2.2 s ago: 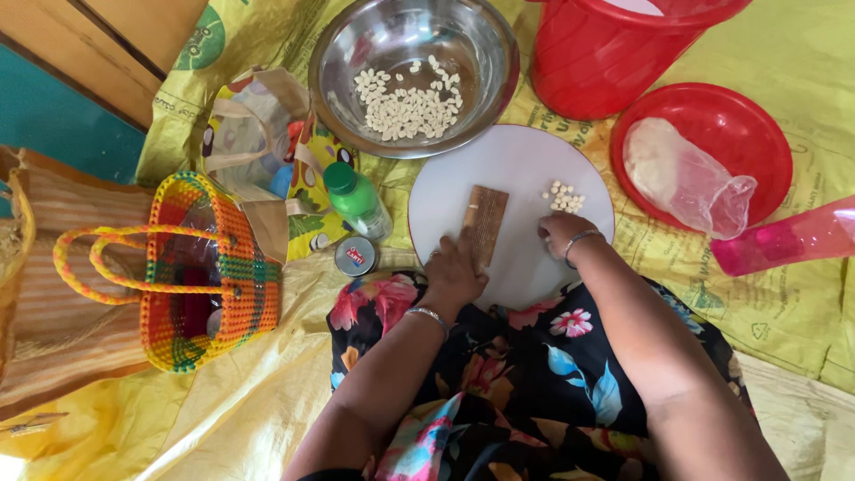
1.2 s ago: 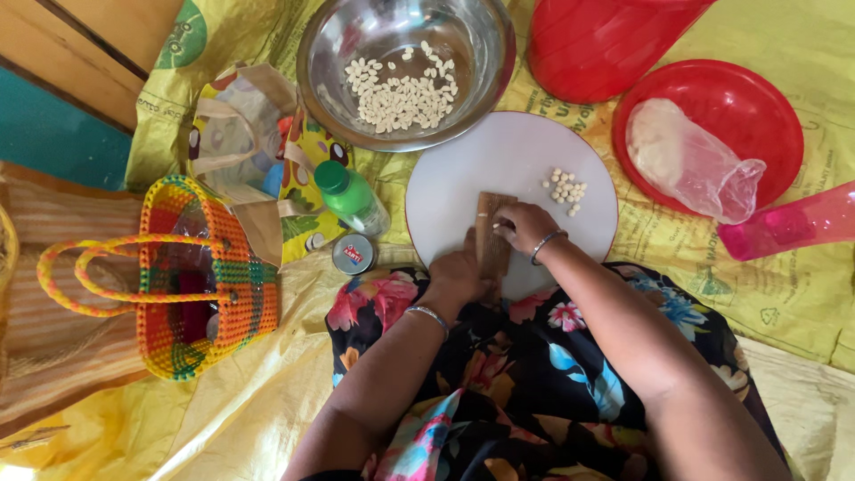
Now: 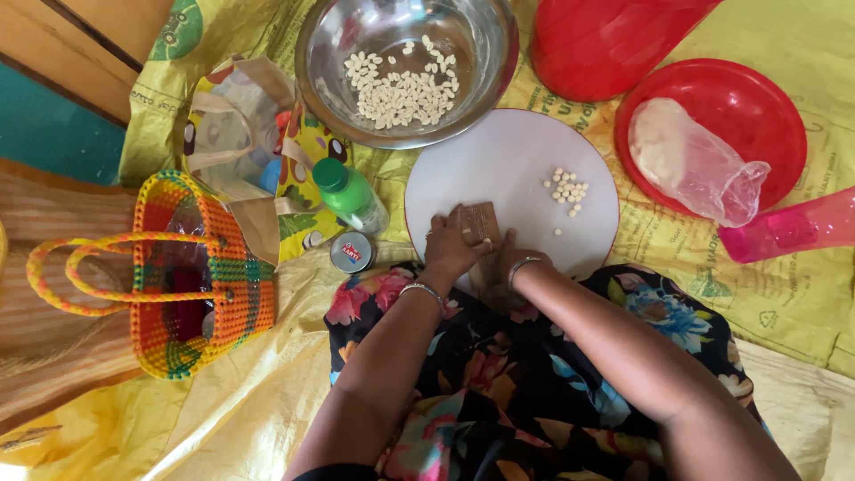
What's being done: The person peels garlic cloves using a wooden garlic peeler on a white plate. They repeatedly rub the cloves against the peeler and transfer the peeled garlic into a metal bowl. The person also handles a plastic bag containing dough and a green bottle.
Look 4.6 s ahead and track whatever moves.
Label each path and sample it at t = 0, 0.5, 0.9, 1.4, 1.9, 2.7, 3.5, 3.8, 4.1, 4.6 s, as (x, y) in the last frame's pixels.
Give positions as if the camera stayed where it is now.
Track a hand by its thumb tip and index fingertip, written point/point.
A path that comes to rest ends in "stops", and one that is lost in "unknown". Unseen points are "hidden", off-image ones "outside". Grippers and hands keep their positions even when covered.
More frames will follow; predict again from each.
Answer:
small white dough piece: hidden hidden hidden (480, 228) (442, 190) stops
small white dough piece: (557, 231) (557, 231) (557, 231) (557, 231) (557, 231) (477, 251) (481, 244) (483, 242) (479, 238) (467, 221)
left hand: (491, 249)/(456, 203) (491, 247)/(459, 204) (489, 241)/(461, 206) (474, 211)/(460, 215) (453, 209)/(450, 219) (460, 227)/(442, 206) (485, 257)/(457, 207) (485, 238)/(457, 207) (473, 210)/(455, 208) (456, 213)/(450, 212)
right hand: (488, 286)/(511, 228) (507, 239)/(520, 261) (498, 276)/(507, 242) (502, 266)/(517, 235) (492, 256)/(508, 237) (474, 251)/(468, 221) (488, 260)/(505, 223) (498, 273)/(509, 223) stops

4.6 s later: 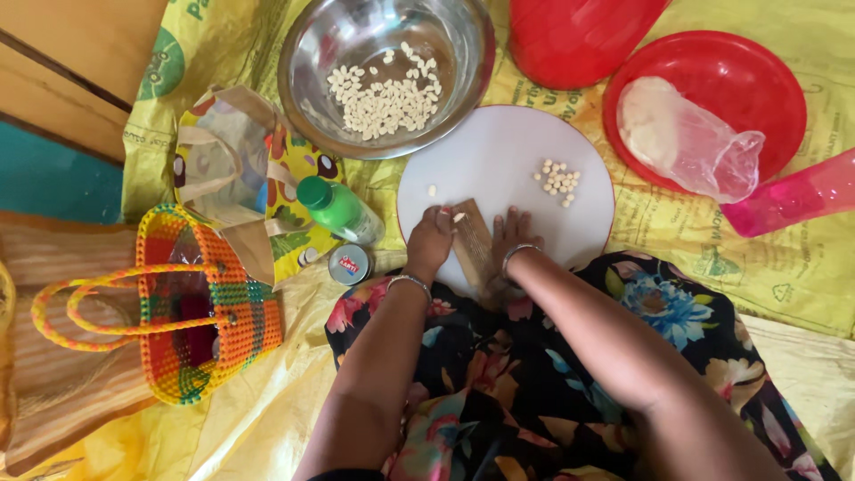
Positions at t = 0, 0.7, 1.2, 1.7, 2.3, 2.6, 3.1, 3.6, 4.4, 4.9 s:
small white dough piece: (458, 216) (456, 209) (451, 194) stops
small white dough piece: hidden hidden (482, 226) (477, 231) (470, 238) (467, 242) (458, 228) (447, 209) stops
small white dough piece: hidden hidden (531, 206) (531, 206) (531, 206) (531, 206) (531, 206) (531, 206) (484, 230) hidden
left hand: (447, 210)/(442, 209) (455, 228)/(454, 207) (452, 232)/(436, 196) (475, 251)/(436, 200) (477, 249)/(444, 210) (475, 237)/(444, 210) (453, 212)/(446, 209) (435, 206)/(433, 210) (439, 218)/(436, 221) (474, 237)/(425, 209)
right hand: (499, 263)/(498, 213) (549, 196)/(553, 198) (487, 228)/(478, 220) (480, 282)/(488, 208) (480, 280)/(484, 214) (480, 280)/(485, 213) (478, 281)/(482, 210) (475, 282)/(482, 208) (491, 231)/(485, 224) (486, 274)/(489, 215)

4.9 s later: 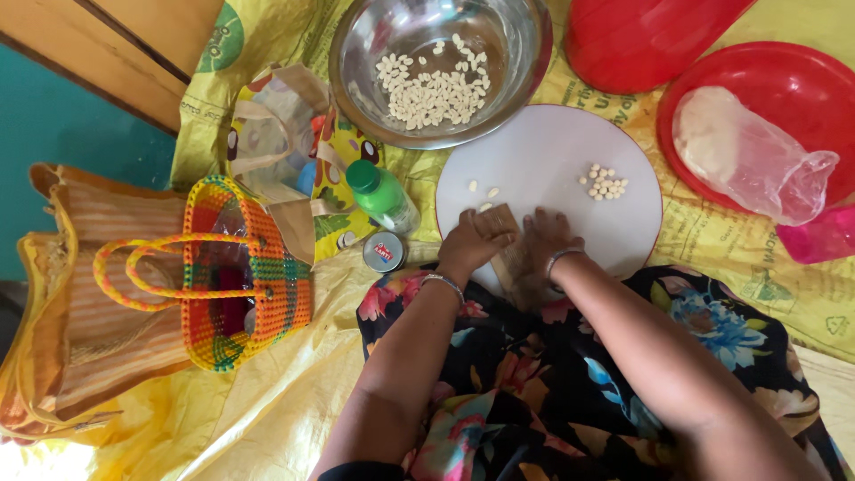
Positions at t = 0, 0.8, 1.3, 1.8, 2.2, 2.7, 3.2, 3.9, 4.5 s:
small white dough piece: hidden hidden (501, 236) (495, 227) (491, 220) (485, 212) stops
left hand: (513, 241)/(465, 209) (512, 245)/(477, 214) (506, 229)/(478, 215) (505, 236)/(476, 223) (475, 208)/(471, 215) (471, 210)/(467, 224) (470, 209)/(472, 221) (502, 241)/(470, 223) (503, 236)/(473, 223)
right hand: (522, 279)/(529, 220) (519, 282)/(530, 222) (529, 264)/(529, 223) (518, 276)/(526, 219) (508, 293)/(526, 221) (590, 199)/(581, 188) (546, 210)/(544, 204) (507, 281)/(519, 213) (513, 276)/(519, 216)

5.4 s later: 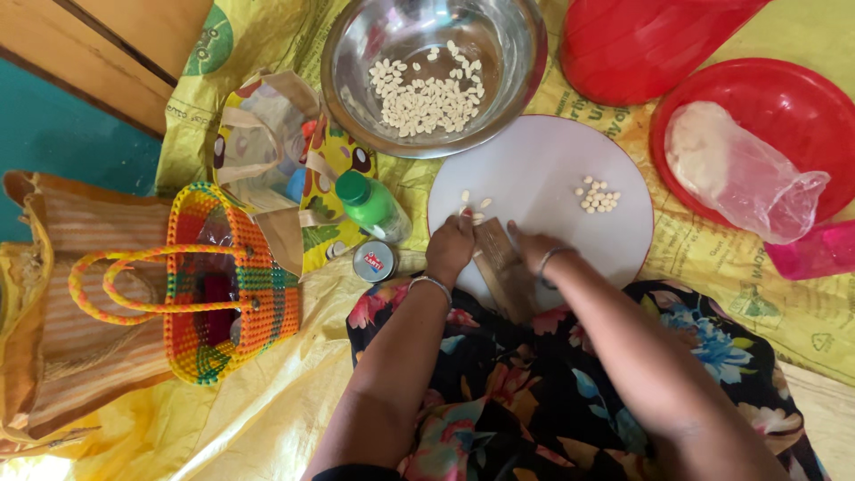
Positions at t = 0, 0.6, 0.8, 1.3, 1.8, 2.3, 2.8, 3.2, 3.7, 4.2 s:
small white dough piece: hidden hidden hidden (491, 251) (492, 249) (493, 246) (477, 230) (477, 220) (483, 214) hidden
left hand: (468, 211)/(462, 223) (467, 211)/(463, 227) (466, 212)/(465, 227) (463, 218)/(460, 227) (506, 260)/(460, 224) (499, 238)/(470, 226) (472, 216)/(462, 222) (483, 225)/(471, 224) (472, 212)/(473, 210) (465, 213)/(463, 223)
right hand: (519, 248)/(505, 217) (575, 211)/(565, 201) (572, 214)/(563, 203) (489, 257)/(474, 228) (505, 292)/(515, 218) (510, 293)/(513, 218) (504, 293)/(508, 218) (507, 292)/(511, 216) (510, 292)/(512, 223) (587, 211)/(604, 173)

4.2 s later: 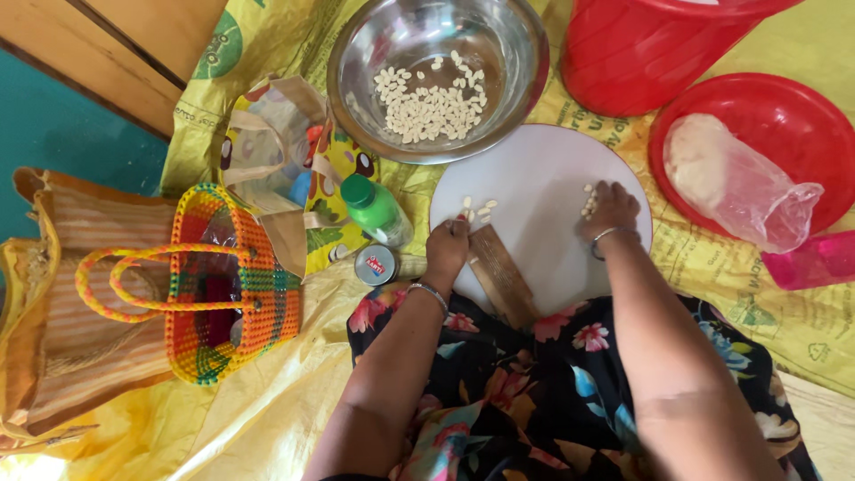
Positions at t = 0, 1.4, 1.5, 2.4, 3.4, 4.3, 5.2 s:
pile of small white dough balls: (592, 202) (549, 213) stops
left hand: (463, 219)/(462, 229) (464, 229)/(459, 231) (471, 233)/(456, 228) (493, 253)/(460, 236) (480, 227)/(457, 228) (451, 212)/(457, 235) (466, 230)/(455, 240)
right hand: (584, 217)/(601, 180) (481, 247)/(477, 243) (485, 248)/(478, 244) (519, 289)/(512, 236) (512, 295)/(512, 237) (527, 249)/(520, 221) (495, 252)/(488, 233)

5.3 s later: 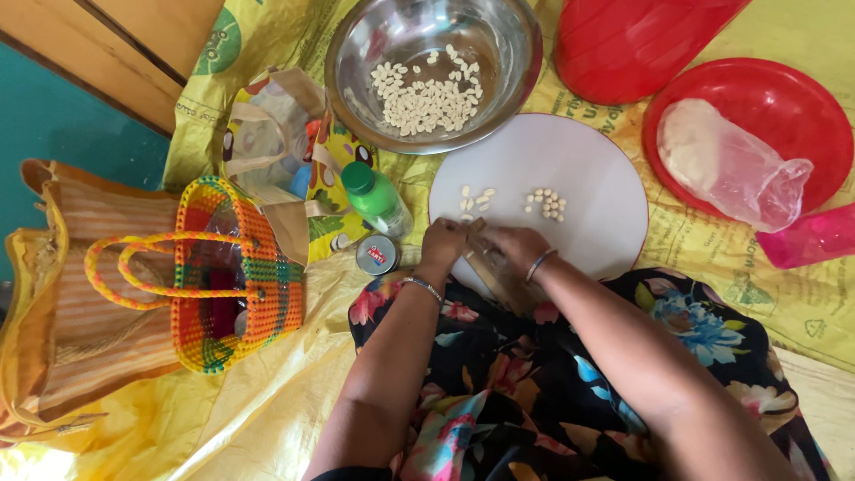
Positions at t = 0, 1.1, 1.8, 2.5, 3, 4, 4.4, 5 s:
small white dough piece: (491, 241) (494, 246) (484, 215) hidden hidden hidden hidden hidden
small white dough piece: hidden hidden hidden (503, 232) (498, 234) (489, 239) (483, 215) hidden
left hand: (468, 223)/(456, 230) (501, 240)/(472, 219) (476, 217)/(464, 223) (473, 225)/(463, 226) (503, 249)/(463, 231) (486, 221)/(467, 219) (484, 221)/(465, 225) (477, 215)/(463, 226)
right hand: (491, 249)/(481, 232) (511, 282)/(511, 210) (514, 267)/(507, 217) (512, 233)/(504, 223) (508, 278)/(514, 207) (507, 282)/(510, 209) (508, 278)/(507, 210) (527, 222)/(530, 218)

